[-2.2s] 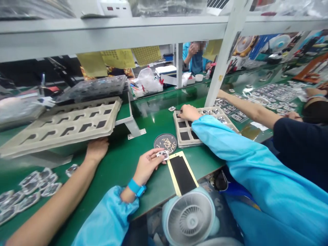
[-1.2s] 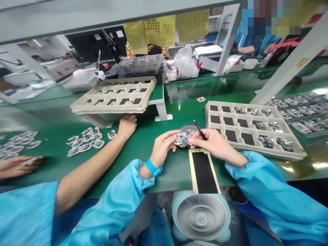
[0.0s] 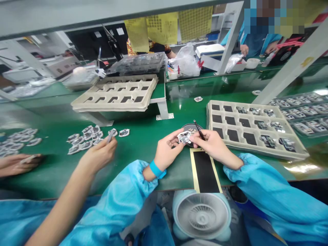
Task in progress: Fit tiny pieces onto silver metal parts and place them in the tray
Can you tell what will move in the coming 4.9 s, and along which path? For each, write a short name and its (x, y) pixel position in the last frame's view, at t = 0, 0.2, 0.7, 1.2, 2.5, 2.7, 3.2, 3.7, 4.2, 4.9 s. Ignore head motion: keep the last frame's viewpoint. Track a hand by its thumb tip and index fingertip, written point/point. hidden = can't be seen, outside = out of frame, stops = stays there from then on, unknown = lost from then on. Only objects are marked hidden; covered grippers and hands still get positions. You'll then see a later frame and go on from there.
black tweezers: (199, 131) (199, 131) (198, 131) (198, 131) (198, 130) (198, 131) (196, 131) (194, 133) (194, 135) (190, 141)
small circuit board with silver shields: (186, 138) (185, 138) (185, 138) (185, 138) (185, 138) (184, 138) (185, 139) (184, 139) (183, 139) (177, 134)
left hand: (186, 143)/(183, 129) (187, 143)/(183, 129) (187, 143)/(183, 129) (185, 143)/(182, 129) (186, 142)/(183, 130) (186, 142)/(183, 131) (190, 145)/(186, 133) (189, 141)/(188, 135) stops
right hand: (189, 138)/(191, 141) (189, 138)/(191, 140) (189, 137)/(191, 141) (189, 138)/(191, 141) (189, 136)/(192, 143) (188, 137)/(192, 142) (189, 139)/(189, 134) (188, 140)/(188, 141) (188, 141)/(190, 138) (190, 143)/(186, 141)

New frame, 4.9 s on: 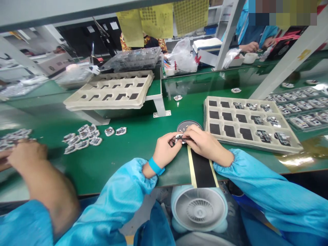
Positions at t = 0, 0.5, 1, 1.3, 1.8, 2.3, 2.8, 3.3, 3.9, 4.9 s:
black tweezers: (187, 138) (191, 124) (229, 120) (217, 131) (221, 126) (221, 138) (218, 139) (217, 148) (223, 146) hidden
silver-white housing: (178, 138) (168, 129) hidden hidden hidden hidden hidden (116, 109) stops
silver-white housing: (178, 98) (178, 98) (178, 98) (178, 98) (182, 101) (192, 150) (192, 153) (192, 153) (195, 154) (198, 151)
small circuit board with silver shields: (257, 120) (257, 120) (257, 120) (257, 120) (257, 120) (257, 120) (257, 120) (257, 120) (257, 120) (273, 109)
left hand: (180, 140)/(183, 134) (167, 129)/(169, 126) (148, 113)/(148, 118) (184, 111)/(183, 108) (187, 105)/(181, 102) (194, 148)/(196, 146) (191, 153)/(197, 149) (189, 154)/(196, 149) (192, 156)/(197, 151) (199, 147)/(192, 143)
right hand: (187, 140)/(183, 138) (191, 125)/(190, 125) (222, 124)/(217, 136) (209, 134)/(208, 138) (208, 134)/(208, 133) (207, 143)/(209, 140) (205, 144)/(207, 141) (204, 155)/(204, 151) (210, 153)/(211, 151) (263, 115)/(265, 109)

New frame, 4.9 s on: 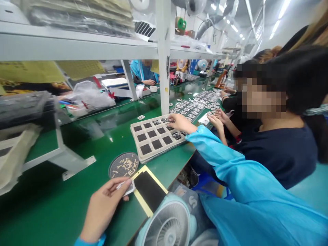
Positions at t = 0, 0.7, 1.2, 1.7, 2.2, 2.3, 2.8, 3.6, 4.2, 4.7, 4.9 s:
black tweezers: hidden (127, 161) (126, 170) (125, 167) (121, 164) (122, 164) (127, 167) (127, 167) (127, 164) (122, 175) (123, 176)
silver-white housing: (128, 187) (112, 179) (114, 175) (116, 175) (119, 175) (120, 174) (122, 175) (122, 177) stops
small circuit board with silver shields: (170, 121) (114, 177) (115, 177) (114, 178) (115, 176) (115, 176) (117, 178) (116, 178) (116, 179) (100, 182) (95, 182)
left hand: (132, 181)/(129, 179) (101, 181)/(109, 169) (106, 179)/(107, 167) (105, 179)/(110, 168) (120, 181)/(113, 168) (119, 181)/(114, 168) (115, 180)/(117, 169) (120, 180)/(121, 171) (119, 181)/(121, 172) (117, 183)/(120, 173) (117, 184)/(121, 173)
right hand: (168, 126)/(167, 122) (119, 174)/(126, 171) (119, 178)/(130, 175) (117, 178)/(129, 175) (117, 177)/(129, 175) (118, 177)/(129, 175) (119, 177)/(122, 167) (118, 180)/(120, 174) (121, 173)/(119, 168) (123, 177)/(114, 178) (123, 177)/(116, 180)

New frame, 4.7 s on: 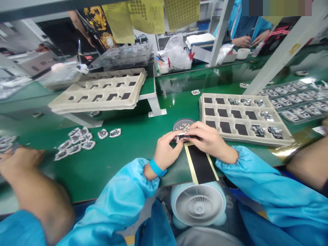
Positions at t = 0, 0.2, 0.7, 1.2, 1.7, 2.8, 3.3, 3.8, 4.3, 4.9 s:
black tweezers: (190, 136) (190, 137) (190, 122) (195, 119) (199, 116) (207, 121) (207, 120) (214, 118) (204, 133) (203, 137)
silver-white housing: (181, 137) (181, 136) (157, 123) (132, 109) stops
silver-white housing: (195, 92) (195, 92) (195, 92) (195, 92) (195, 92) (178, 127) (182, 129) (182, 125) stops
small circuit board with silver shields: (171, 130) (167, 128) (157, 123) hidden hidden hidden hidden hidden hidden hidden
left hand: (182, 139)/(186, 132) (182, 140)/(186, 133) (153, 124)/(156, 125) (136, 112)/(139, 113) (191, 98)/(189, 92) (178, 129)/(179, 121) (179, 126)/(182, 122) (179, 125)/(179, 119) stops
right hand: (189, 137)/(183, 134) (189, 138)/(184, 136) (191, 122)/(191, 121) (193, 122)/(192, 121) (196, 123)/(208, 129) (194, 126)/(195, 124) (195, 124)/(197, 122) (200, 121)/(204, 119) (192, 135)/(188, 133) (190, 140)/(187, 139)

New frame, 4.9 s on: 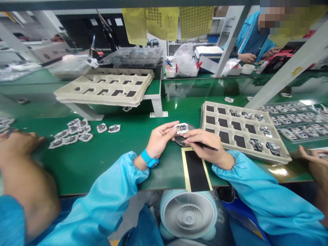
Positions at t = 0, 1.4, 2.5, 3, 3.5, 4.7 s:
black tweezers: (201, 144) (277, 147) (204, 140) (204, 140) (202, 141) (206, 148)
silver-white housing: (181, 128) (185, 141) (186, 141) (188, 141) (189, 142) (189, 147)
small circuit board with silver shields: (256, 145) (259, 145) (189, 142) (188, 142) (189, 142) hidden
left hand: (178, 129)/(179, 122) (188, 145)/(184, 136) (189, 145)/(190, 134) (190, 147)/(190, 134) (190, 146)/(191, 138) (189, 148)/(192, 144)
right hand: (188, 145)/(185, 143) (264, 145)/(267, 144) (193, 142)/(193, 146) (192, 142)/(195, 145) (190, 146)/(193, 145) (197, 150)/(197, 146)

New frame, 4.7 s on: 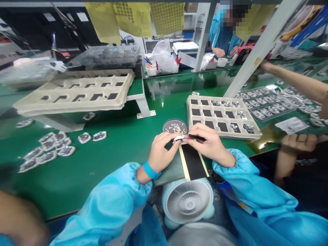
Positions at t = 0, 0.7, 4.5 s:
black tweezers: (195, 137) (183, 123) (199, 144)
silver-white housing: (179, 139) (164, 128) hidden
left hand: (179, 141)/(182, 136) (165, 131)/(169, 128) unknown
right hand: (187, 141)/(187, 137) (180, 130)/(179, 129) (199, 148)/(201, 144)

